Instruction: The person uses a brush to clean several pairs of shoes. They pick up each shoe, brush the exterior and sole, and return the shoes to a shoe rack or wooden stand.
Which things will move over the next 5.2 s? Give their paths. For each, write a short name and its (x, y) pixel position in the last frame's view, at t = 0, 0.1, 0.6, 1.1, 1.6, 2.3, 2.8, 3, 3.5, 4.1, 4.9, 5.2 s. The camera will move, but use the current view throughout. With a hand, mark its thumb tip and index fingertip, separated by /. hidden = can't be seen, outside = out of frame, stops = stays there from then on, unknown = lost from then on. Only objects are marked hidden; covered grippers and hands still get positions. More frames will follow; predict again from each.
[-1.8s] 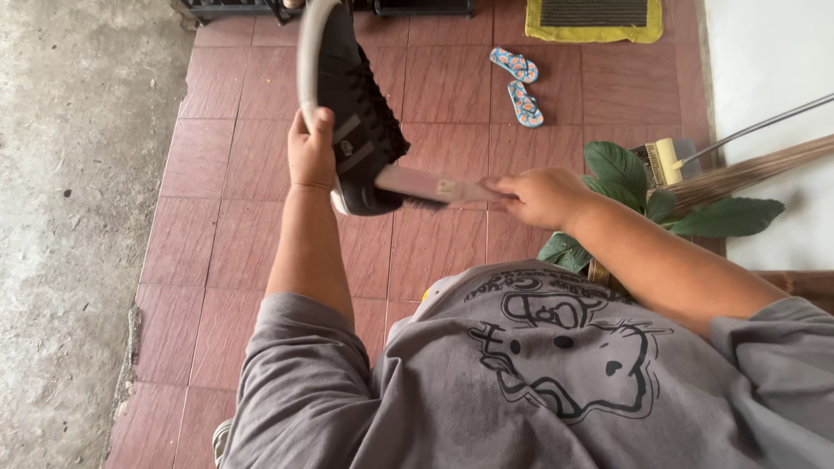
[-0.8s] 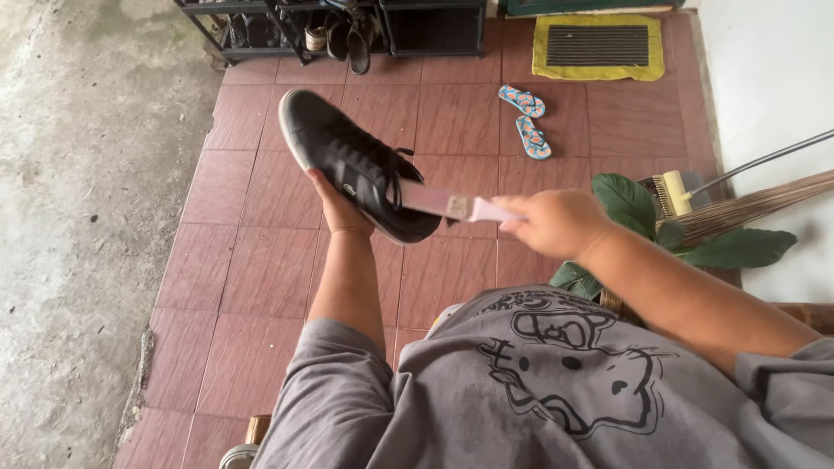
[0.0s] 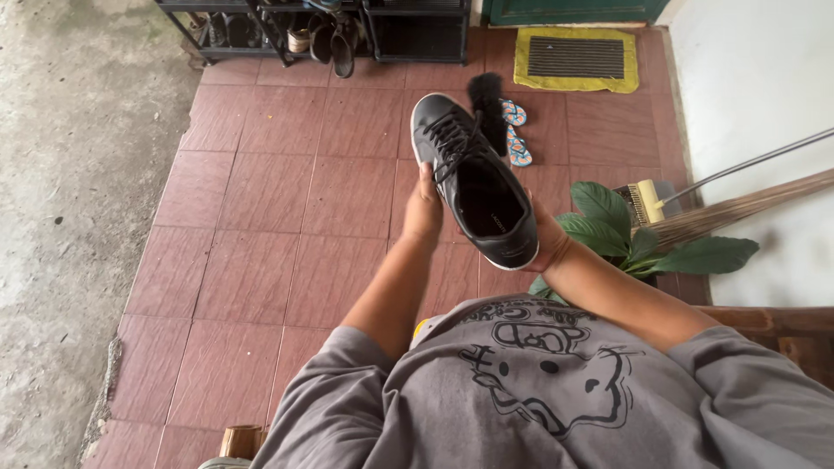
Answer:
black Lacoste sneaker: (473, 180) (478, 176) (481, 174) (434, 216) (389, 198) (443, 185) (407, 182) (404, 179) (417, 140) (388, 152) (353, 177) (340, 176)
pink brush with black bristles: (491, 124) (507, 127) (519, 134) (486, 140) (463, 223) (489, 219) (470, 220) (466, 218) (462, 178) (434, 208) (479, 211) (510, 207)
left hand: (424, 162)/(423, 163) (427, 154)/(410, 146) (460, 164)/(455, 157) (419, 168)/(409, 166) (433, 192)/(425, 190) (431, 176)/(406, 159) (354, 162)/(367, 145) (359, 153)/(383, 140) (401, 160)/(395, 149) (380, 176)/(378, 175) (338, 196)/(339, 190) (320, 206)/(331, 196)
right hand: (529, 188)/(475, 191) (528, 185)/(477, 189) (522, 181)/(478, 188) (527, 198)/(517, 193) (518, 227)/(503, 216) (483, 218)/(479, 215) (471, 236)/(466, 205) (464, 226)/(462, 203) (455, 179)/(454, 186) (469, 243)/(462, 219) (536, 232)/(521, 208) (547, 233)/(548, 217)

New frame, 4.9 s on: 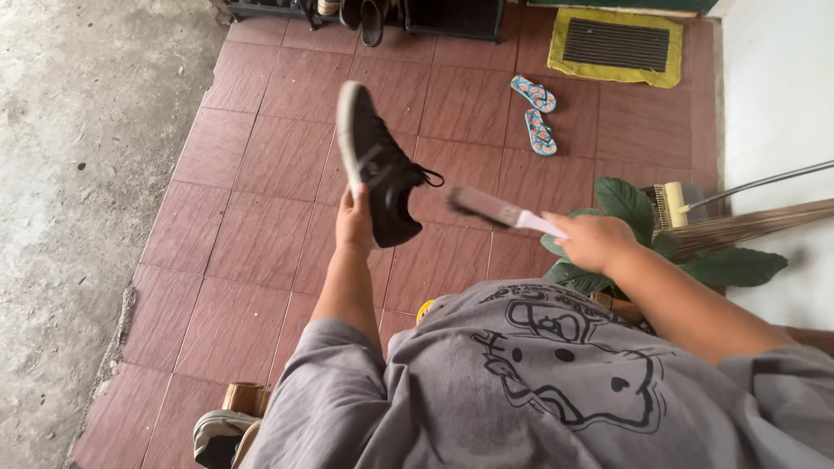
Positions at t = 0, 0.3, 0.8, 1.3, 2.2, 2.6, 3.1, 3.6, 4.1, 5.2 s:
black Lacoste sneaker: (378, 165) (365, 164) (453, 127) (467, 162) (482, 168) (439, 189) (413, 210) (394, 184) (371, 185) (336, 136)
pink brush with black bristles: (502, 212) (532, 210) (545, 106) (560, 121) (601, 88) (505, 89) (406, 168) (425, 164) (423, 200) (394, 98)
left hand: (361, 183)/(362, 177) (342, 192)/(354, 182) (416, 192)/(403, 152) (434, 208)/(439, 164) (404, 165)/(380, 119) (434, 206)/(416, 154) (355, 175)/(394, 162) (347, 175)/(373, 152) (338, 182)/(350, 156) (265, 151)/(295, 119)
right hand: (558, 239)/(544, 213) (568, 241)/(571, 225) (537, 168)/(533, 170) (538, 144)/(536, 154) (545, 144)/(548, 146) (496, 173)/(497, 170) (476, 186)/(491, 185) (473, 192)/(488, 190) (464, 214)/(482, 210) (428, 116)/(416, 143)

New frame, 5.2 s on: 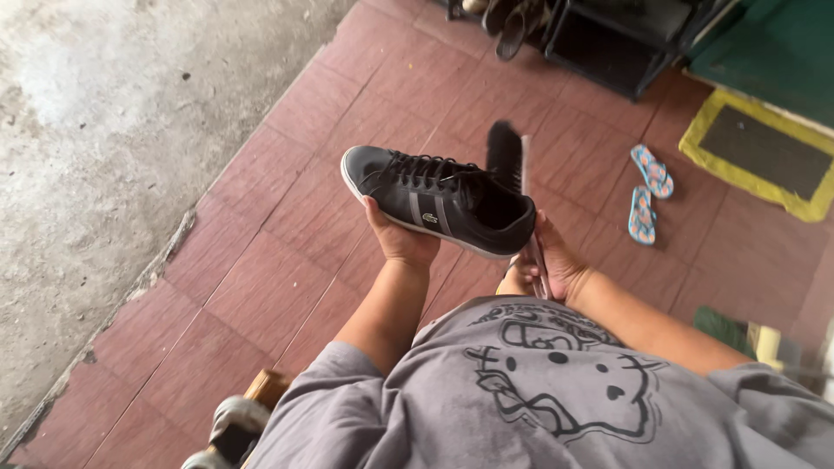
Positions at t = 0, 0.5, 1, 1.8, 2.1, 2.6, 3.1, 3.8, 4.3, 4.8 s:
black Lacoste sneaker: (438, 199) (456, 96) (462, 42) outside (411, 3) (458, 7) outside outside outside (424, 11)
pink brush with black bristles: (515, 176) (557, 24) outside outside outside outside (518, 18) outside outside outside
left hand: (360, 195)/(401, 165) (381, 100)/(410, 91) (403, 38)/(424, 41) (404, 10)/outside (380, 10)/outside (391, 5)/(411, 14) outside outside/(373, 1) outside outside
right hand: (546, 212)/(519, 230) (538, 85)/(541, 83) (547, 18)/(541, 26) (488, 20)/(492, 10) (502, 23)/(504, 19) outside/(506, 1) outside outside/(523, 2) outside outside

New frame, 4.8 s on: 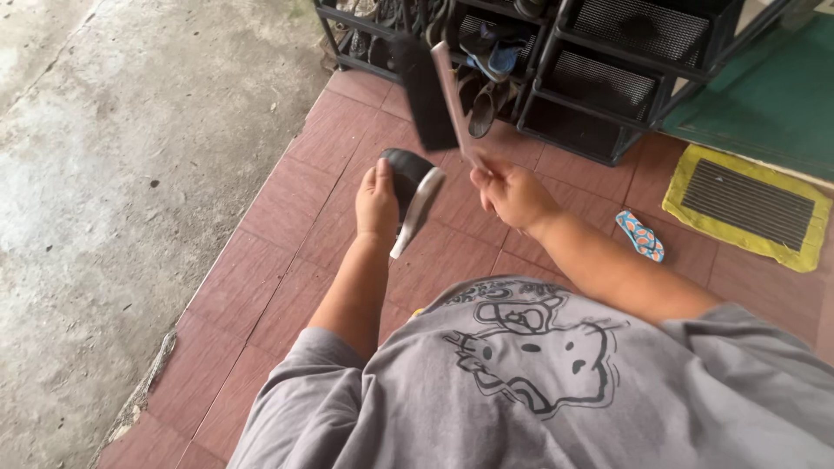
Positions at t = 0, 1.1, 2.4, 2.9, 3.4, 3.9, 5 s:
black Lacoste sneaker: (410, 193) (364, 158) (463, 130) (528, 87) (570, 23) outside outside
pink brush with black bristles: (440, 107) (444, 145) (460, 124) (598, 70) (688, 44) outside outside
left hand: (387, 164)/(401, 172) (272, 185)/(311, 143) (450, 155)/(454, 125) (518, 106)/(508, 82) (549, 22)/(572, 35) outside outside
right hand: (473, 182)/(464, 161) (477, 201)/(477, 181) (511, 158)/(514, 144) (607, 116)/(607, 105) (639, 105)/(639, 112) (676, 15)/(683, 15) outside

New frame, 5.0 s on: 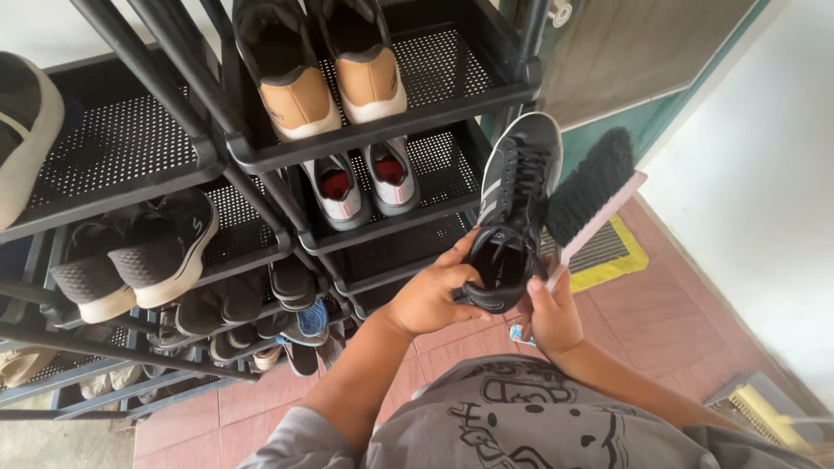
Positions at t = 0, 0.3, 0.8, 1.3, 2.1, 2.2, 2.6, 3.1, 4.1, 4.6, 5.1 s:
black Lacoste sneaker: (513, 212) (485, 114) (446, 38) (431, 31) (440, 34) (443, 42) (444, 57) (434, 69) (439, 58) stops
pink brush with black bristles: (593, 208) (596, 205) (558, 114) (477, 22) (411, 13) (415, 15) (446, 15) (430, 34) (547, 218) (538, 222) (526, 219)
black shoe with tan heel: (287, 72) (287, 72) (287, 72) (287, 72) (294, 44) (298, 38) (297, 74) stops
black shoe with tan heel: (361, 59) (361, 59) (361, 59) (356, 16) (379, 58) (379, 58) (364, 36) (368, 54) (370, 67) stops
grey sneaker with red insole: (336, 189) (336, 189) (336, 189) (336, 189) (336, 189) (336, 189) (336, 189) (336, 189) (336, 189) (339, 176) (355, 170)
grey sneaker with red insole: (390, 175) (390, 175) (390, 175) (390, 175) (390, 175) (390, 175) (390, 175) (390, 175) (390, 175) (396, 166) (413, 162)
left hand: (484, 321)/(482, 290) (489, 259)/(468, 228) (466, 86)/(438, 44) (434, 78)/(405, 21) (337, 101)/(335, 68) (338, 104)/(333, 71) (398, 98)/(378, 37) (392, 102)/(365, 35) (415, 233)/(412, 196) (404, 200)/(390, 168) (404, 190)/(398, 152)
right hand: (536, 278)/(540, 256) (546, 282)/(550, 265) (533, 213)/(531, 199) (488, 100)/(494, 70) (444, 89)/(455, 59) (445, 88)/(454, 60) (455, 85)/(465, 61) (448, 91)/(460, 34) (488, 232)/(486, 232) (486, 256)/(482, 257) (478, 256)/(474, 257)

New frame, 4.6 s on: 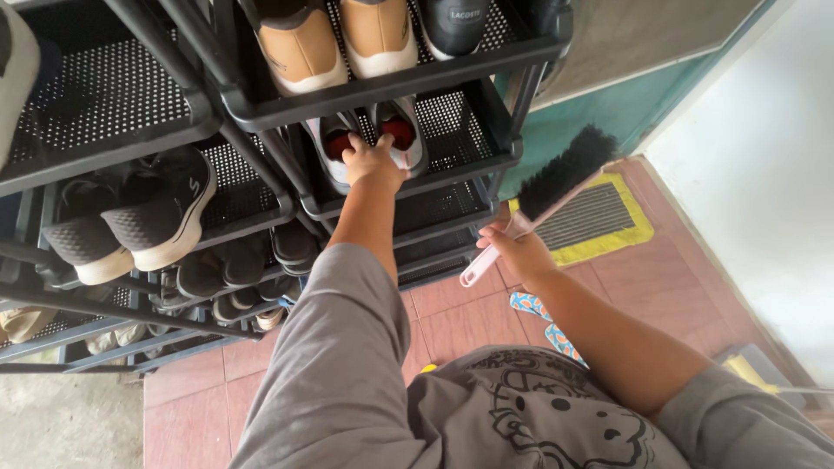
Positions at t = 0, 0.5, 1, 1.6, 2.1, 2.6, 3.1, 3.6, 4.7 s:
pink brush with black bristles: (547, 198) (535, 194) (513, 192) (513, 205) (515, 236) (602, 302) outside outside outside
grey sneaker with red insole: (336, 146) (352, 138) (359, 137) (367, 139) (367, 139) hidden hidden hidden hidden
grey sneaker with red insole: (397, 135) (414, 129) (419, 132) (422, 130) (422, 130) hidden hidden hidden hidden
left hand: (406, 172)/(390, 137) (406, 161)/(399, 119) (390, 167)/(407, 120) (417, 187)/(407, 149) (492, 242)/(495, 243) (621, 279)/(595, 269) outside outside outside
right hand: (491, 232)/(486, 233) (483, 233)/(478, 233) (471, 234)/(469, 234) (471, 246)/(470, 252) (504, 275)/(505, 275) (610, 342)/(598, 349) outside outside outside

